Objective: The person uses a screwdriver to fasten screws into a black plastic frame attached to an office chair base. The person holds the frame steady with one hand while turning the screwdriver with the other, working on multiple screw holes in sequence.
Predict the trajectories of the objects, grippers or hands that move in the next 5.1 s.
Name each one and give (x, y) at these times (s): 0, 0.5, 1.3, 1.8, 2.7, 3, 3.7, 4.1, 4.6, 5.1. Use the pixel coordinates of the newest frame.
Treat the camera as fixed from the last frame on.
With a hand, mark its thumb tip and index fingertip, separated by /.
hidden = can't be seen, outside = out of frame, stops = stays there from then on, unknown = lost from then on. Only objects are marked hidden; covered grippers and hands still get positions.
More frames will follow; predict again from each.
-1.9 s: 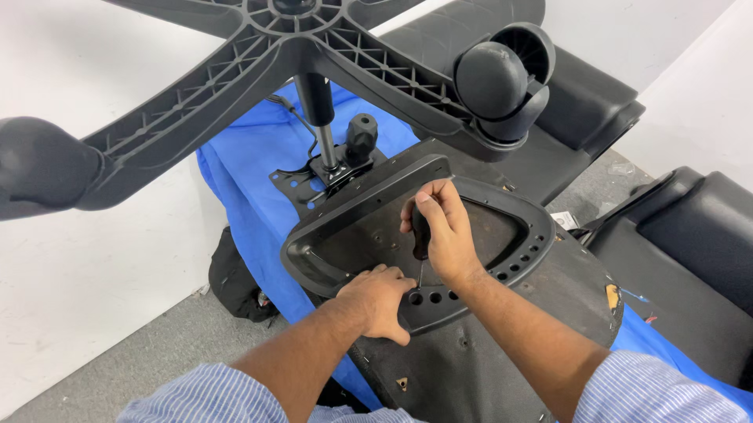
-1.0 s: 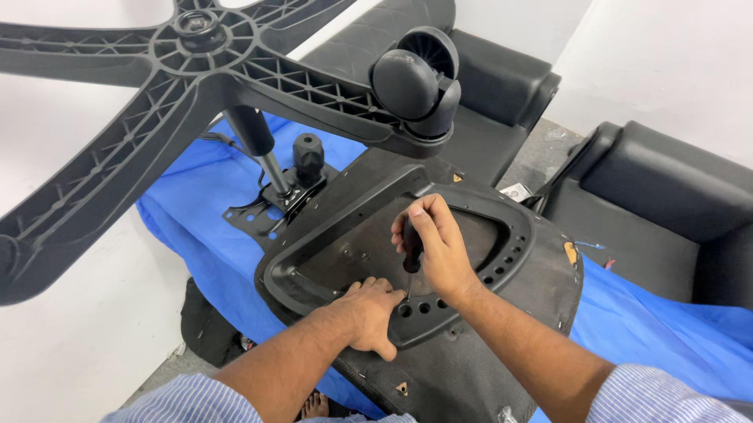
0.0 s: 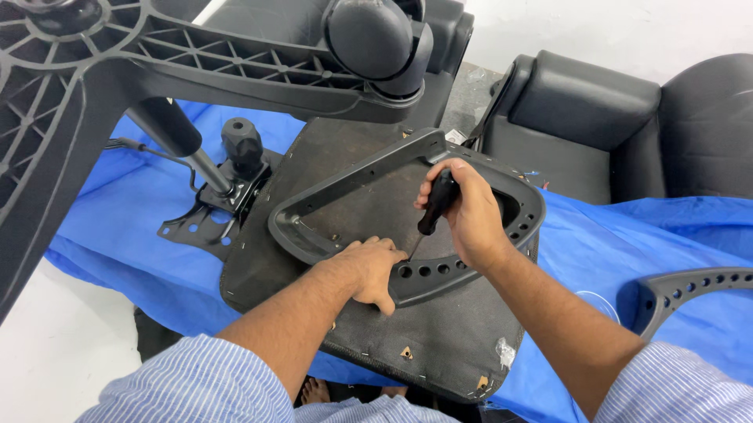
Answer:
black-handled screwdriver: (433, 211) (428, 217) (425, 220) (425, 223) (424, 223) (419, 223) (425, 222) (424, 219) (427, 220) (430, 219)
right hand: (456, 161)/(432, 176) (446, 172)/(426, 183) (439, 181)/(429, 188) (441, 185)/(434, 192) (441, 179)/(418, 188) (429, 181)/(420, 190) (443, 180)/(434, 180) (440, 180)/(424, 188) (449, 176)/(438, 185) (454, 173)/(440, 186)

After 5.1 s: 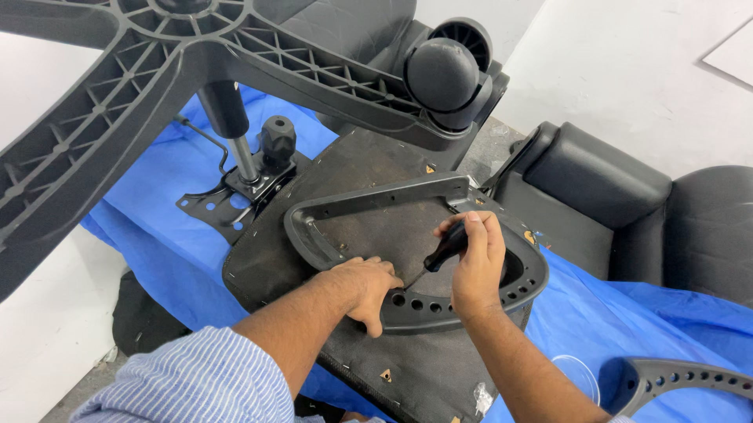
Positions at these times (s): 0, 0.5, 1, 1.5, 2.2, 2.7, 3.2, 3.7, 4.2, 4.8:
black-handled screwdriver: (441, 253) (436, 255) (433, 256) (435, 255) (427, 254) (428, 254) (434, 251) (424, 247) (423, 241) (433, 236)
left hand: (368, 337)/(396, 286) (372, 336)/(400, 284) (372, 340)/(400, 286) (370, 341)/(397, 286) (370, 338)/(398, 285) (370, 337)/(397, 284) (369, 338)/(396, 284) (370, 339)/(393, 281) (368, 345)/(384, 282) (380, 338)/(388, 273)
right hand: (474, 215)/(457, 224) (461, 225)/(450, 227) (449, 223)/(445, 224) (455, 224)/(445, 219) (432, 226)/(431, 224) (427, 230)/(438, 223) (438, 238)/(455, 204) (421, 232)/(439, 200) (414, 227)/(433, 191) (421, 228)/(436, 193)

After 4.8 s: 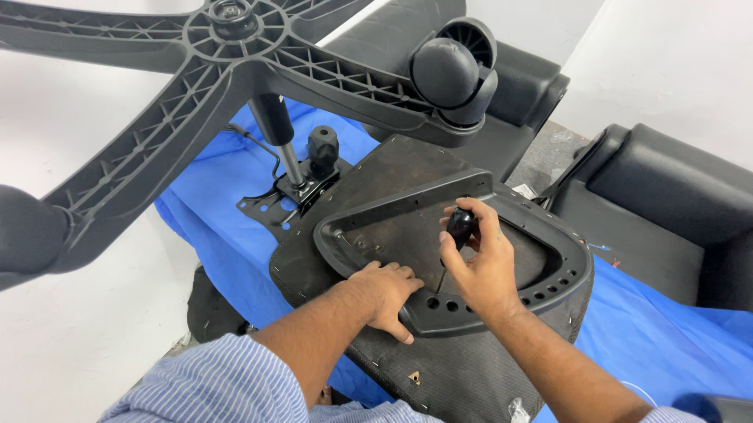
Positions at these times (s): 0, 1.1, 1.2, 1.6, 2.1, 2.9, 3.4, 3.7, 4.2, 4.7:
black-handled screwdriver: (454, 243) (455, 255) (452, 254) (442, 253) (454, 256) (447, 257) (451, 257) (455, 257) (447, 257) (449, 251)
black plastic armrest frame with holes: (415, 200) (417, 202) (415, 202) (407, 206) (407, 206) (405, 207) (403, 206) (396, 211) (391, 212) (384, 206)
left hand: (405, 345)/(417, 282) (406, 340)/(419, 280) (404, 343)/(416, 282) (397, 341)/(409, 286) (381, 314)/(387, 281) (338, 285)/(349, 260) (333, 291)/(351, 268) (338, 303)/(347, 275) (349, 309)/(355, 281) (356, 309)/(356, 276)
right hand: (443, 235)/(458, 201) (464, 227)/(455, 213) (463, 225)/(454, 212) (445, 226)/(457, 206) (465, 239)/(479, 210) (453, 241)/(465, 207) (451, 241)/(476, 209) (454, 241)/(483, 206) (449, 245)/(473, 211) (450, 234)/(473, 211)

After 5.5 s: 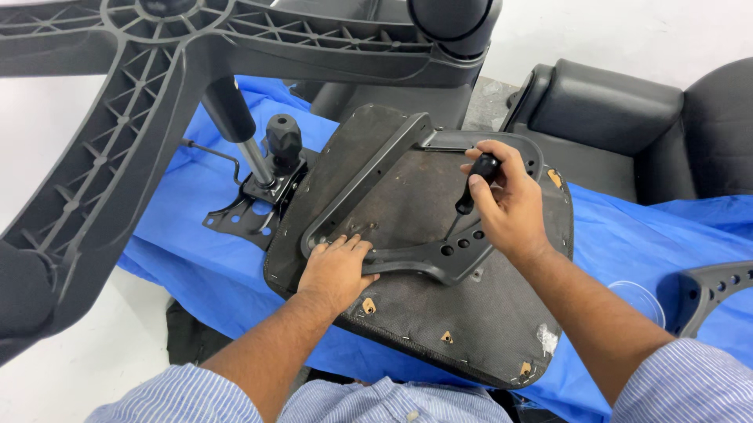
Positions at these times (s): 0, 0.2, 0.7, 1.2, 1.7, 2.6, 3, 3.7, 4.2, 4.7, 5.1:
right hand: (474, 180)/(479, 147) (486, 163)/(478, 150) (495, 150)/(485, 155) (494, 145)/(477, 149) (498, 144)/(481, 154) (491, 143)/(464, 155) (494, 147)/(468, 149) (487, 145)/(475, 155) (482, 148)/(470, 155) (486, 153)/(466, 155) (472, 155)/(458, 152)

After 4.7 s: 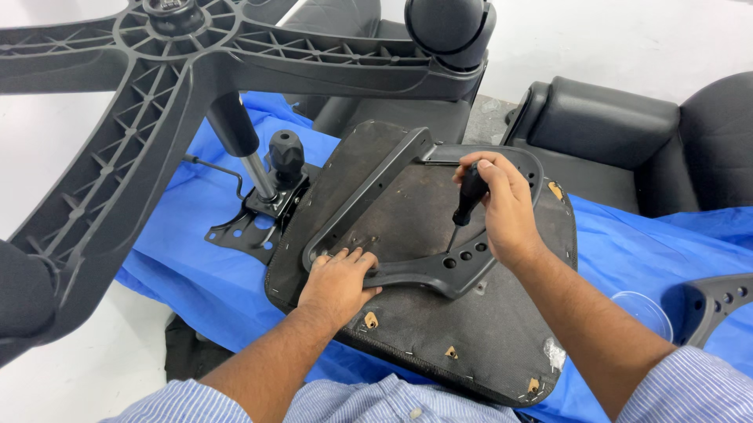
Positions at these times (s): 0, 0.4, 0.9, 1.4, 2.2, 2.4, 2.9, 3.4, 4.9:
right hand: (485, 166)/(465, 167) (471, 167)/(458, 165) (470, 183)/(469, 161) (464, 182)/(472, 160) (469, 187)/(483, 165) (476, 187)/(486, 161) (468, 188)/(486, 164) (470, 186)/(482, 165) (465, 190)/(482, 168)

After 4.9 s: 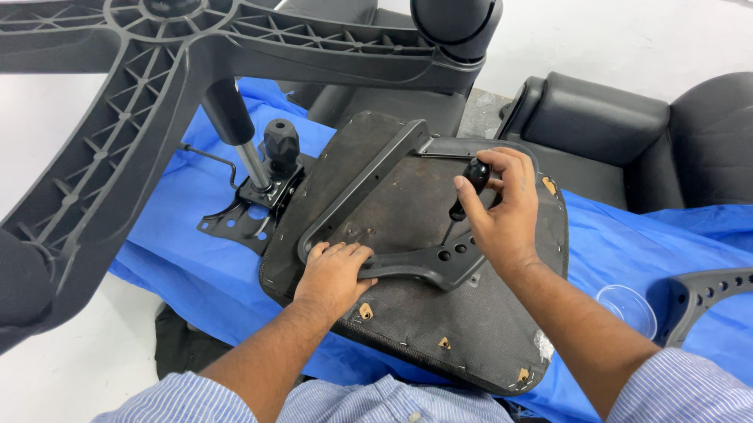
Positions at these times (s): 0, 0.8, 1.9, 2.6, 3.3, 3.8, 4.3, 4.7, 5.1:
black-handled screwdriver: (464, 200) (465, 202) (469, 200) (474, 201) (480, 194) (483, 197) (483, 193) (477, 195) (473, 191)
left hand: (373, 282)/(368, 255) (374, 293)/(369, 257) (372, 286)/(370, 256) (371, 292)/(366, 262) (382, 294)/(368, 256) (381, 297)/(367, 261) (376, 298)/(372, 260) stops
right hand: (463, 182)/(481, 161) (487, 167)/(479, 159) (491, 161)/(475, 156) (491, 162)/(480, 168) (491, 165)/(478, 161) (500, 159)/(490, 166) (496, 156)/(480, 164) (484, 158)/(480, 157) (479, 160)/(464, 153)

